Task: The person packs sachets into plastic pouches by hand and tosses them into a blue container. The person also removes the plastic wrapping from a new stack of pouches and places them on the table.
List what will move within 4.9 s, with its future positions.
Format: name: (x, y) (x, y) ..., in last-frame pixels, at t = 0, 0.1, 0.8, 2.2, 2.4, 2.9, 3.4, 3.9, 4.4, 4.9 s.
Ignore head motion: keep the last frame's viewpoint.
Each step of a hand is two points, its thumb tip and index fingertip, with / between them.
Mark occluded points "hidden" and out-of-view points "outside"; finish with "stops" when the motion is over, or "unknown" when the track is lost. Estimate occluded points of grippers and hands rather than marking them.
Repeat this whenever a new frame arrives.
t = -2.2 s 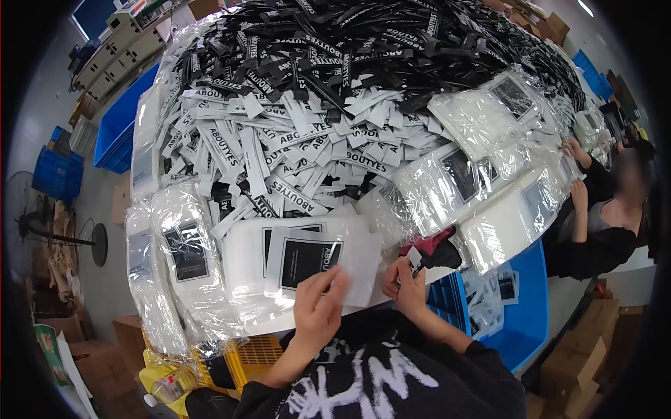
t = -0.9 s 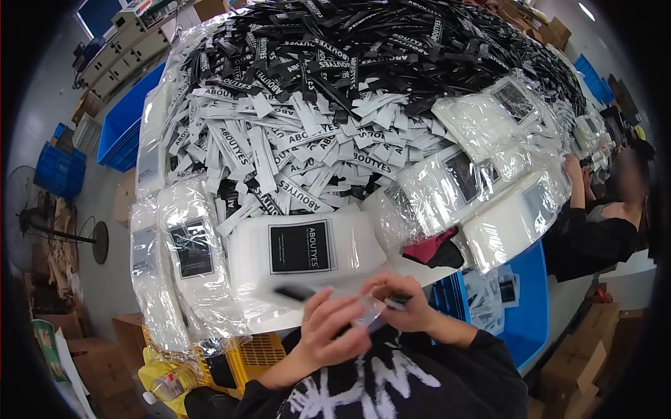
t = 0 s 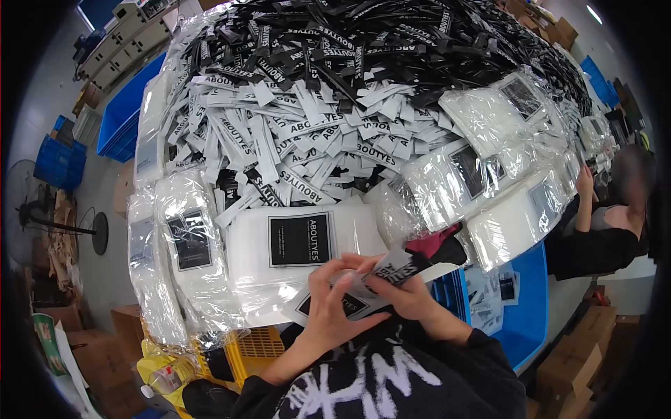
frosted pouch with black label: (341, 299) (352, 297) (370, 312) hidden hidden hidden hidden hidden hidden hidden
frosted pouch with black label: (306, 239) (306, 239) (306, 239) (306, 239) (306, 239) (311, 241) (324, 256) (321, 273) (310, 282) (347, 291)
bunch of black and white sachets: hidden hidden hidden (252, 195) (248, 206) (416, 248) (423, 276) (373, 297) (360, 299) (417, 267)
left hand: (377, 306)/(349, 267) (368, 299)/(342, 256) (361, 307)/(361, 301) (349, 274)/(342, 244) (350, 274)/(343, 244) (341, 261)/(336, 243) (353, 289)/(358, 266) (340, 292)/(345, 280) (338, 301)/(330, 284) (375, 308)/(366, 286)
right hand: (372, 280)/(362, 269) (376, 278)/(366, 260) (373, 304)/(374, 303) (252, 209)/(252, 193) (255, 219)/(261, 209) (373, 238)/(379, 226) (408, 269)/(406, 284) (352, 300)/(348, 286) (363, 293)/(350, 263) (392, 279)/(395, 270)

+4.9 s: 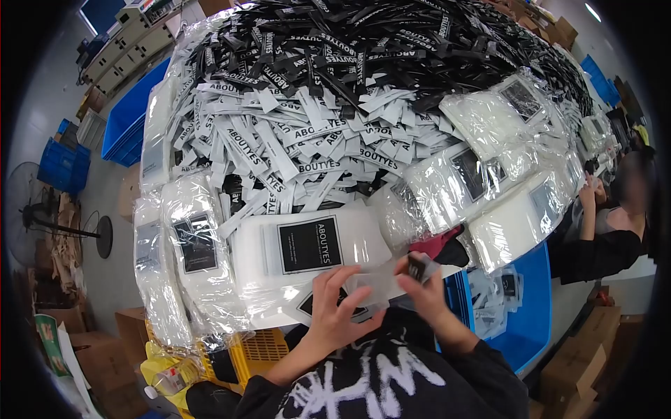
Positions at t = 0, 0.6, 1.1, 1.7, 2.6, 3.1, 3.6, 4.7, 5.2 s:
frosted pouch with black label: (351, 293) (351, 299) (358, 312) (361, 322) (374, 305) hidden hidden hidden hidden
bunch of black and white sachets: (419, 268) (397, 270) hidden hidden hidden hidden hidden hidden hidden
frosted pouch with black label: (317, 244) (317, 244) (317, 244) (317, 244) (317, 244) (317, 244) (317, 244) (306, 245) (312, 277)
bunch of black and white sachets: hidden hidden hidden hidden hidden hidden hidden (417, 296) (368, 275)
left hand: (378, 309)/(369, 287) (380, 306)/(354, 269) (348, 297)/(349, 291) (361, 301)/(362, 297) (368, 292)/(367, 290) (363, 275)/(363, 249) (360, 274)/(356, 249) (328, 265)/(325, 274) (359, 295)/(355, 296)
right hand: (394, 280)/(398, 272) (376, 279)/(367, 273) (392, 303)/(380, 297) (387, 314)/(376, 310) (380, 293)/(377, 286) (407, 246)/(396, 220) (363, 183)/(356, 173) (391, 284)/(397, 291) (353, 280)/(355, 261)

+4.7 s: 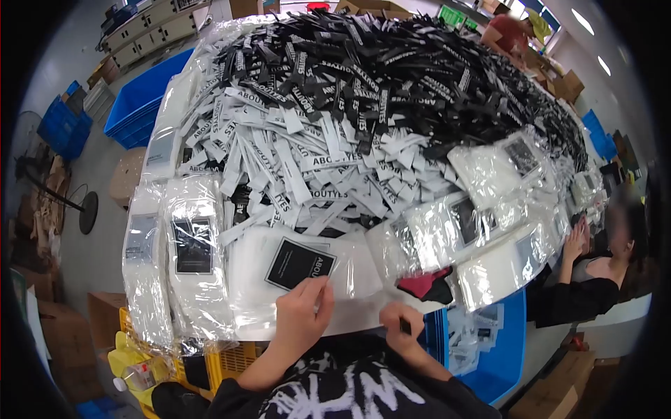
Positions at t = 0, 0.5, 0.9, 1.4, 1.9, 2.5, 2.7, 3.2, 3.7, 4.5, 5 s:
frosted pouch with black label: (308, 267) (308, 298) (301, 303) (332, 321) (342, 322) (335, 332) (338, 335) (350, 343) (356, 326) hidden hidden
bunch of black and white sachets: (405, 326) (364, 302) (350, 317) (390, 309) (397, 293) (359, 297) (350, 321) hidden hidden hidden hidden
left hand: (329, 288)/(325, 296) (352, 320)/(347, 320) (340, 314)/(337, 313) (359, 345)/(361, 327) (373, 332)/(354, 308) (334, 307)/(337, 302) (333, 313)/(336, 307) (348, 327)/(347, 321) (356, 324)/(352, 320) (361, 302)/(365, 279) (354, 297)/(356, 274)
right hand: (382, 313)/(386, 320) (349, 306)/(353, 288) (343, 328)/(339, 288) (359, 324)/(362, 312) (382, 302)/(372, 303) (369, 301)/(370, 281) (369, 318)/(363, 304) (353, 333)/(352, 333) (361, 328)/(357, 321) (378, 279)/(370, 269) (332, 192)/(328, 178)

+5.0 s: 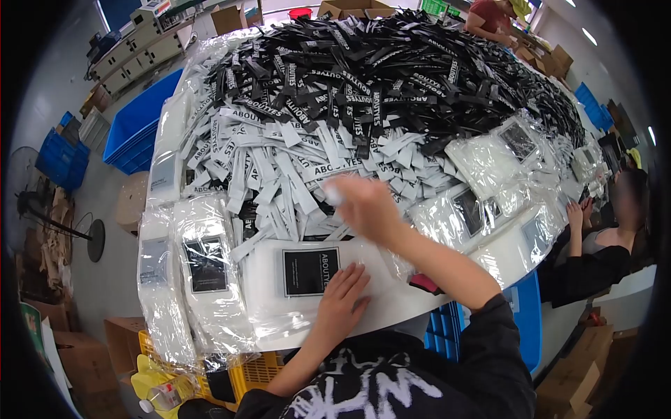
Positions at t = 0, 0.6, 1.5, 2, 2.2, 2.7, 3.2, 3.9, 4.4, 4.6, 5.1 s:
frosted pouch with black label: (316, 271) (296, 282) (313, 301) (312, 298) (312, 291) (323, 283) (381, 315) (375, 334) (386, 331) (388, 336) (400, 342)
bunch of black and white sachets: (333, 195) (402, 263) (367, 310) (347, 322) (345, 320) (362, 308) (432, 290) (430, 293) (423, 306) (415, 322) hidden
left hand: (368, 298)/(368, 276) (323, 283)/(320, 282) (356, 322)/(347, 318) (345, 315)/(341, 294) (344, 314)/(345, 301) (341, 310)/(333, 294) (379, 330)/(375, 303) (369, 311)/(360, 288) (369, 309)/(361, 319) (386, 313)/(376, 318) (394, 326)/(387, 323)
right hand: (335, 200)/(331, 186) (375, 234)/(366, 228) (359, 321)/(360, 310) (351, 318)/(345, 283) (356, 316)/(345, 285) (365, 308)/(363, 283) (423, 301)/(408, 289) (413, 312)/(403, 289) (430, 305)/(425, 293) (426, 328)/(419, 326) (423, 345)/(427, 339)

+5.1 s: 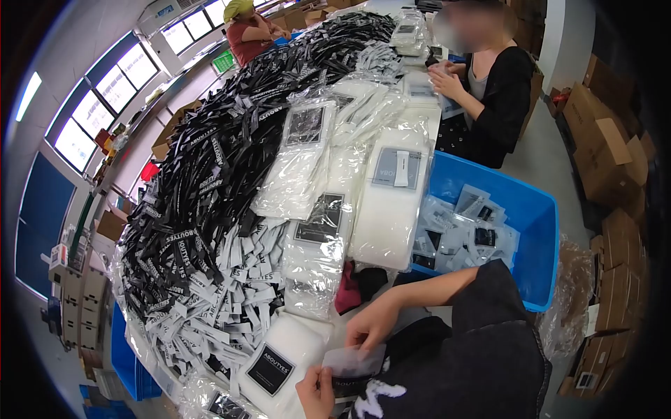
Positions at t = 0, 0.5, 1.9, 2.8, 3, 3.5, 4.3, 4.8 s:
single white sachet: (402, 169) (402, 169) (411, 149) (448, 132) (388, 208) (359, 321) (427, 167) (444, 143)
left hand: (326, 367)/(326, 367) (329, 351)/(330, 353) (354, 331)/(356, 328) (354, 329)/(357, 329) (357, 330)/(354, 318) (352, 327)/(352, 323) (362, 324)/(355, 313) (367, 323)/(360, 312)
right hand: (362, 361)/(369, 351) (349, 343)/(340, 344) (424, 160)/(416, 153) (449, 149)/(443, 143) (409, 209)/(401, 212) (362, 332)/(355, 324) (446, 157)/(439, 168) (451, 148)/(448, 154)

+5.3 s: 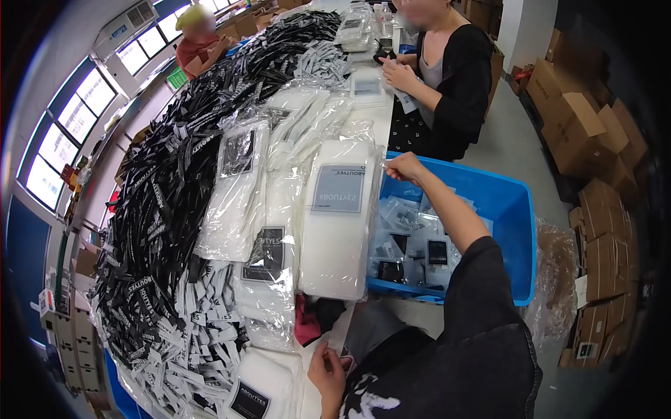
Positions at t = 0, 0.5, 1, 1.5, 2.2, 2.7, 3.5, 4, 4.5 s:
frosted pouch with black label: (253, 396) (253, 396) (253, 396) (253, 396) (253, 396) (253, 396) (266, 401) (284, 406) (276, 406)
bunch of black and white sachets: hidden hidden hidden hidden (222, 403) (298, 383) (299, 366) (295, 399) (291, 405)
left hand: (331, 352)/(326, 342) (332, 351)/(327, 344) (286, 411)/(276, 407) (264, 404)/(249, 399) outside (325, 402)/(328, 397) (284, 412)/(264, 405) (288, 408)/(284, 402) (298, 408)/(290, 409)
right hand: (385, 163)/(386, 170) (391, 145)/(388, 149) (313, 334)/(310, 329) (187, 348)/(183, 346) (236, 405)/(229, 404) (290, 394)/(296, 395) (287, 379)/(300, 385) (299, 407)/(282, 402) (293, 398)/(262, 397)

